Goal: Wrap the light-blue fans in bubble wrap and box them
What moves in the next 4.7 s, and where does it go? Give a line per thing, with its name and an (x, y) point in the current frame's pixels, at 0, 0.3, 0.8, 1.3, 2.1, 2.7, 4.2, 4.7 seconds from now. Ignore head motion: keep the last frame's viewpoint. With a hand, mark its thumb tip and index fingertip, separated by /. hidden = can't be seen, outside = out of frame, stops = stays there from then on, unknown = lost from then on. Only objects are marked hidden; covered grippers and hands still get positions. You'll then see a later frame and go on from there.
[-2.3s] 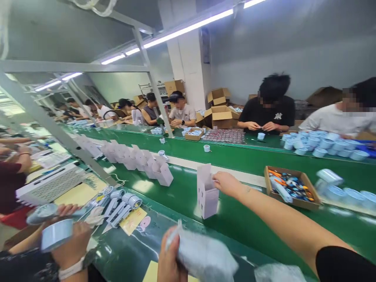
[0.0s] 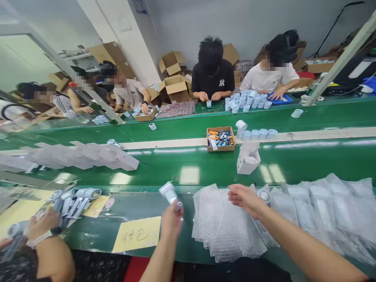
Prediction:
white product box: hidden hidden hidden hidden hidden (143, 169) (138, 162) (207, 169)
light-blue handheld fan: hidden (254, 187) (325, 247) outside (288, 273) (283, 281) hidden (193, 160)
bubble wrap bag: hidden (224, 216) (228, 212) (224, 214) (221, 215) (225, 217) hidden (200, 162)
right hand: (228, 188)/(229, 191) (246, 179)/(247, 179) (284, 218)/(279, 219) (276, 249)/(252, 227) (269, 250)/(248, 210) (252, 239)/(243, 220) (142, 167)/(136, 157) (212, 173)/(209, 163)

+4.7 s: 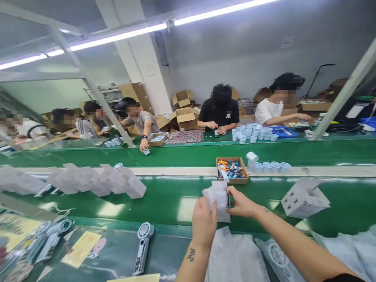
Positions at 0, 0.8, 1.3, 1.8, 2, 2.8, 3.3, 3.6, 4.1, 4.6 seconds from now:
white product box: (222, 204) (258, 191) (276, 192) stops
light-blue handheld fan: (143, 246) (143, 246) (143, 246) (200, 246) (230, 247) outside outside outside outside outside
bubble wrap bag: hidden (239, 264) (228, 261) (223, 271) (223, 271) (258, 274) outside outside hidden hidden
left hand: (211, 197)/(208, 198) outside/(264, 281) (208, 257)/(210, 265) unknown
right hand: (229, 210)/(226, 197) (268, 201)/(263, 185) (248, 272)/(238, 250) (236, 243)/(235, 245) (235, 237)/(233, 236) outside outside outside outside outside

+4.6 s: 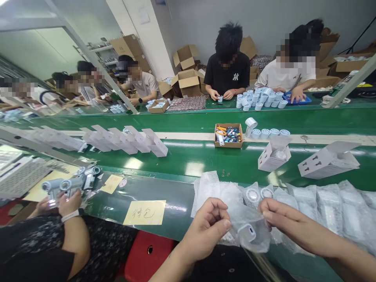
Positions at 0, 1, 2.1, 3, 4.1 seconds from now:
white product box: (157, 145) (163, 149) (235, 155) (244, 154) (244, 154)
light-blue handheld fan: (247, 229) (141, 175) (234, 151) hidden hidden
bubble wrap bag: hidden (127, 166) (247, 143) hidden hidden
left hand: (234, 233)/(226, 209) (110, 171)/(113, 169) (241, 166)/(239, 156) (228, 209)/(229, 213) (200, 189)/(193, 184)
right hand: (262, 215)/(267, 227) (169, 156)/(165, 144) (239, 166)/(239, 154) (249, 199)/(251, 191) (237, 199)/(240, 201)

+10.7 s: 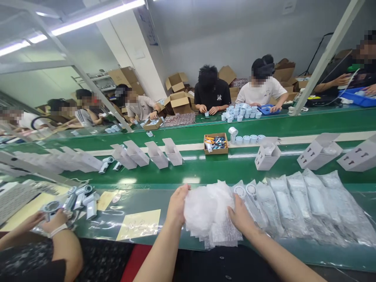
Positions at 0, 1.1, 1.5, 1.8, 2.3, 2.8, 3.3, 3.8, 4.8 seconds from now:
bunch of bubble wrap bags: (209, 210) (228, 209) (210, 211) (210, 213) (218, 204) (228, 207) (205, 201) stops
bubble-wrapped light-blue fan: (246, 204) (246, 204) (246, 204) (246, 204) (246, 204) (246, 204) (246, 204) (246, 204) (231, 179)
left hand: (188, 183)/(188, 189) (239, 231)/(237, 227) (189, 191)/(189, 183) (199, 194)/(199, 177) (203, 198)/(201, 199) (215, 173)/(216, 172) (209, 212)/(205, 198) (201, 222)/(199, 203) (231, 200)/(221, 180)
right hand: (228, 205)/(233, 197) (240, 166)/(238, 166) unknown

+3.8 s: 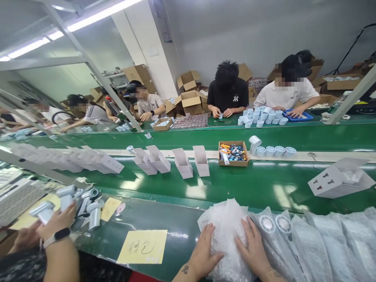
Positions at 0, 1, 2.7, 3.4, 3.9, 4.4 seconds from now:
white product box: (201, 162) (201, 162) (279, 177) (289, 174) (315, 174) (315, 174)
bubble-wrapped light-blue fan: (273, 243) (264, 216) (271, 170) (285, 172) hidden hidden
bubble-wrapped light-blue fan: (311, 249) (311, 249) (311, 249) (311, 249) (285, 240) (260, 231)
left hand: (217, 257)/(214, 228) (265, 243)/(247, 208) (275, 176)/(272, 168) (290, 194)/(298, 186) unknown
right hand: (239, 238)/(241, 221) (259, 194)/(261, 185) (276, 183)/(274, 169) (295, 185)/(289, 170) (315, 176)/(310, 165) (239, 164)/(234, 160)

